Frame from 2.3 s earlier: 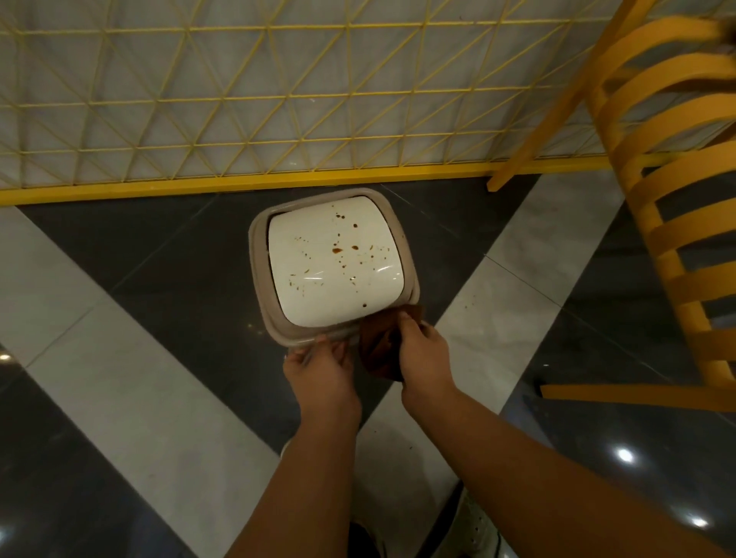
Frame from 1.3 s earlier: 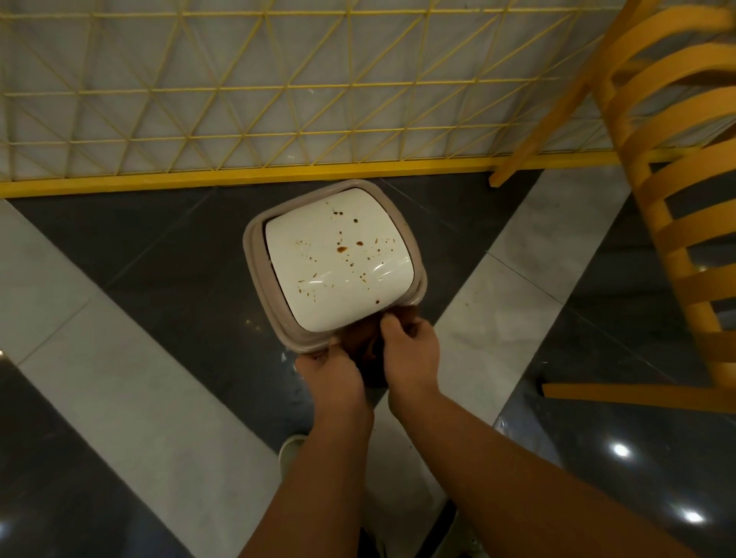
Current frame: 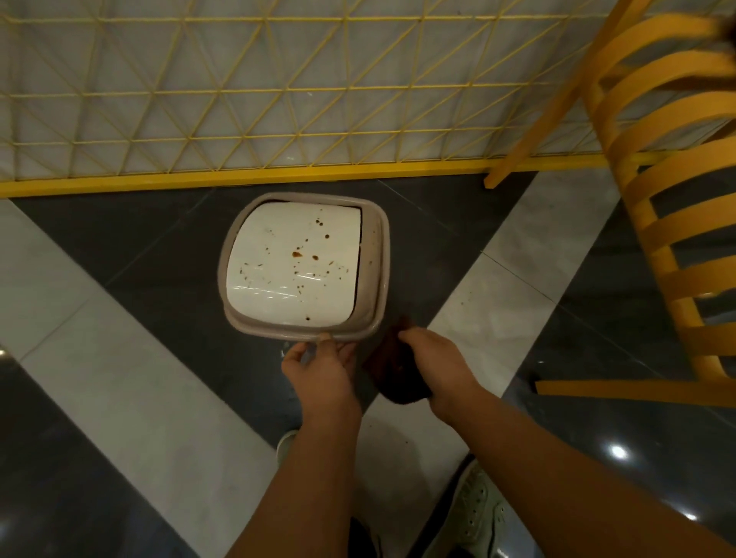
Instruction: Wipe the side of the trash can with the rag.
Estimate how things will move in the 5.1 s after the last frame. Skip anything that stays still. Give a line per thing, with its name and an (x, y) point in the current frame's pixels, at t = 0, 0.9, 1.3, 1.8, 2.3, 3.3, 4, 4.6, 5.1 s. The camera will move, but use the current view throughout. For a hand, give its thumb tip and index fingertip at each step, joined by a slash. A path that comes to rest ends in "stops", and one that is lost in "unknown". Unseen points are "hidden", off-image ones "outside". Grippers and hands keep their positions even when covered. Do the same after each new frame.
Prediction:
beige trash can with white swing lid: (304, 267) (318, 268) (320, 272) (321, 270) (322, 272) (321, 272) (323, 270) (313, 274) (311, 270)
dark brown rag: (396, 366) (379, 358) (376, 370) (384, 359) (390, 363) (399, 361) (433, 328) (385, 347) (395, 298)
left hand: (337, 333)/(325, 328) (349, 336)/(336, 326) (357, 334)/(340, 324) (357, 332)/(334, 319) (362, 331)/(340, 323) (292, 341)/(278, 336) (293, 337)/(276, 334) (347, 339)/(325, 332) (341, 338)/(323, 329)
right hand: (399, 332)/(393, 339) (386, 328)/(398, 328) (372, 349)/(371, 347) (395, 322)/(391, 314) (390, 331)/(383, 322) (394, 364)/(386, 326) (444, 304)/(443, 279) (399, 315)/(393, 301) (401, 264)/(393, 251)

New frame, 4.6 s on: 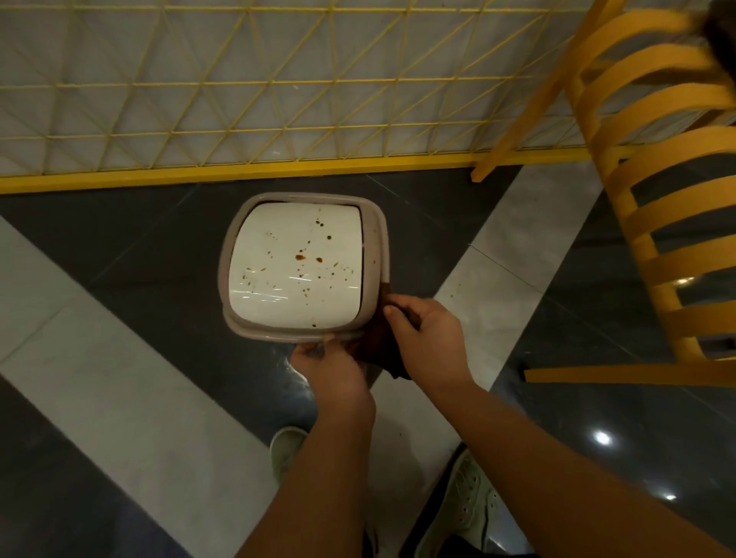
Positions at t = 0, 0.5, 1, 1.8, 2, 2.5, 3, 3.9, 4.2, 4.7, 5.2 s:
beige trash can with white swing lid: (304, 267) (302, 263) (302, 260) (302, 259) (303, 257) (304, 257) (306, 257) (312, 260) stops
dark brown rag: (378, 338) (386, 290) (382, 339) (377, 344) (394, 279) (370, 354) (367, 353) (373, 326) (383, 319) (404, 299) (365, 355)
left hand: (339, 332)/(317, 326) (334, 331)/(315, 322) (328, 326)/(307, 320) (328, 326)/(312, 321) (332, 324)/(316, 316) (330, 323)/(318, 321) (339, 318)/(327, 315) (354, 323)/(339, 313) (350, 318)/(331, 310) (348, 320)/(329, 304) (325, 343)/(317, 332)
right hand: (392, 306)/(385, 292) (392, 255)/(384, 243) (383, 304)/(384, 298) (372, 309)/(383, 307) (389, 247)/(395, 248) (374, 319)/(382, 321) (380, 329)/(386, 324) (386, 304)/(394, 308) (406, 283)/(408, 286) (405, 261)/(407, 261) (373, 324)/(374, 319)

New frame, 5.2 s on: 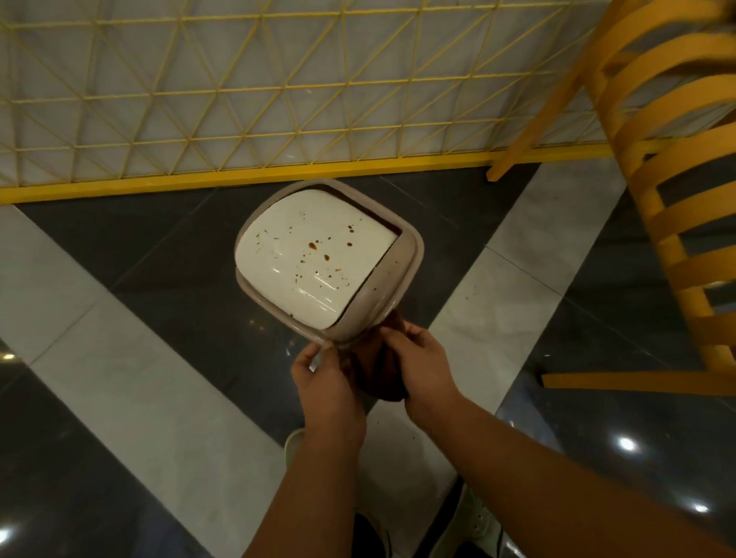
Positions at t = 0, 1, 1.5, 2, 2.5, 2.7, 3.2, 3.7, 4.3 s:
dark brown rag: (376, 360) (372, 358) (373, 355) (414, 272) (396, 319) (397, 309) (417, 267) (405, 288) (379, 354)
left hand: (337, 348)/(329, 336) (342, 345)/(302, 314) (346, 342)/(307, 311) (349, 342)/(306, 316) (331, 350)/(300, 325) (329, 348)/(301, 321) (328, 346)/(304, 320) (330, 348)/(305, 323) (335, 347)/(311, 319)
right hand: (385, 329)/(386, 324) (376, 326)/(389, 320) (383, 319)/(393, 317) (417, 246)/(414, 249) (414, 298)/(416, 294) (414, 280)/(419, 271) (429, 239)/(433, 217) (412, 262)/(407, 243) (380, 316)/(377, 304)

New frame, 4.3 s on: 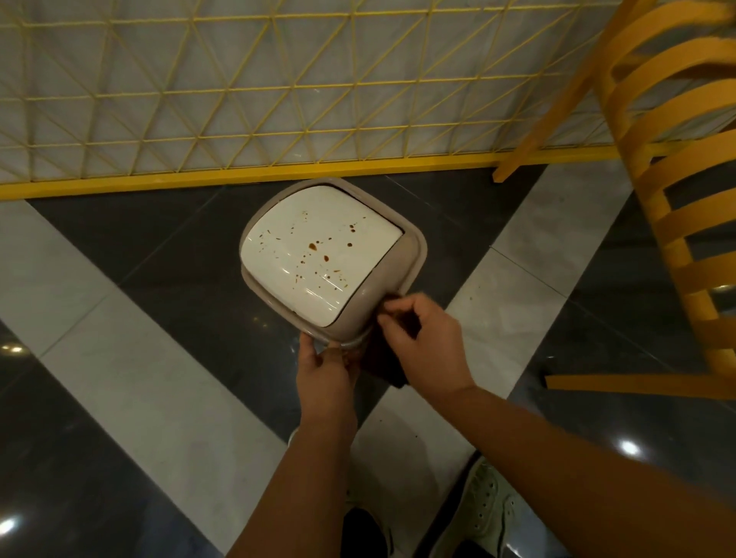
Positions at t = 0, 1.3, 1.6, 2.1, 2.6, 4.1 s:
beige trash can with white swing lid: (330, 261) (337, 256) (337, 253) (346, 245) (337, 245) (346, 263)
dark brown rag: (384, 351) (430, 291) (421, 310) (437, 336) (414, 319) (428, 302)
left hand: (340, 343)/(317, 316) (343, 337)/(314, 311) (340, 337)/(319, 308) (334, 326)/(315, 309) (380, 324)/(364, 316) (319, 335)/(298, 319)
right hand: (385, 314)/(383, 302) (435, 268)/(428, 255) (425, 279)/(415, 272) (425, 300)/(427, 303) (415, 297)/(411, 280) (438, 280)/(443, 283)

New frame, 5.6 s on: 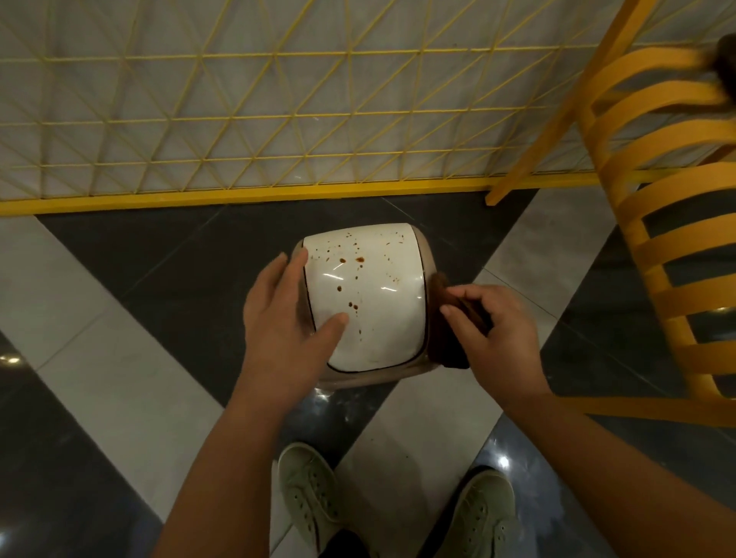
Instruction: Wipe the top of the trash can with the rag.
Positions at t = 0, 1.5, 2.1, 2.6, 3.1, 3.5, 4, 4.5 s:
dark brown rag: (445, 324) (454, 318) (452, 332) (394, 279) (409, 273) (397, 296) (385, 241) (383, 239)
left hand: (345, 316)/(305, 242) (345, 338)/(317, 245) (358, 335)/(318, 243) (352, 325)/(316, 244) stops
right hand: (446, 310)/(445, 293) (445, 280)/(435, 273) (452, 304)/(444, 294) (386, 260)/(383, 244) (406, 251)/(401, 238) (395, 300)/(387, 285) (390, 262)/(377, 229) (385, 244)/(382, 220)

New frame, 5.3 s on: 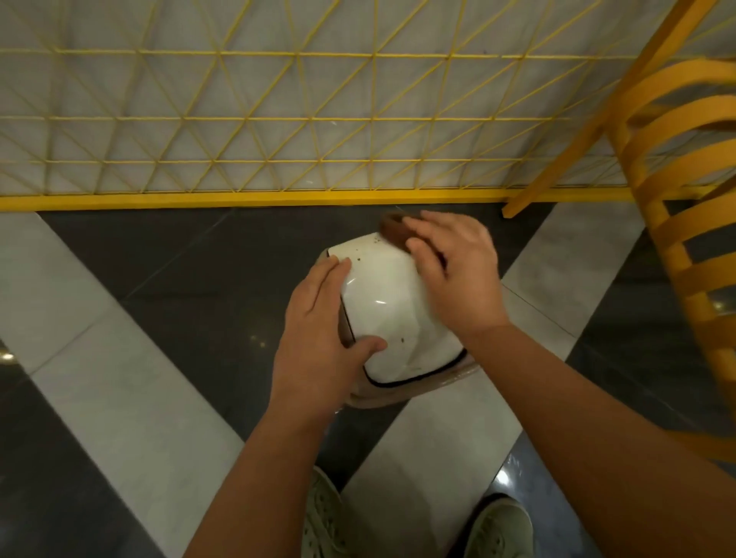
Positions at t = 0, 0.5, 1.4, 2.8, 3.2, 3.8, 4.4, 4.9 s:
beige trash can with white swing lid: (394, 318) (399, 315) (394, 356) (388, 355) (397, 352) (402, 352) (396, 356) (397, 357)
dark brown rag: (403, 234) (401, 212) (453, 328) (456, 332) (478, 334) (483, 351) (472, 383) (441, 300)
left hand: (382, 341)/(346, 256) (379, 340)/(345, 254) (460, 376)/(345, 270) (485, 394)/(377, 258) (481, 393)/(374, 256) (481, 396)/(377, 254) (445, 420)/(379, 255) (445, 424)/(381, 256)
right hand: (414, 238)/(407, 217) (407, 210)/(400, 196) (464, 347)/(452, 323) (463, 341)/(452, 319) (473, 313)/(465, 309) (481, 335)/(471, 330) (459, 352)/(450, 343) (431, 273)/(433, 274)

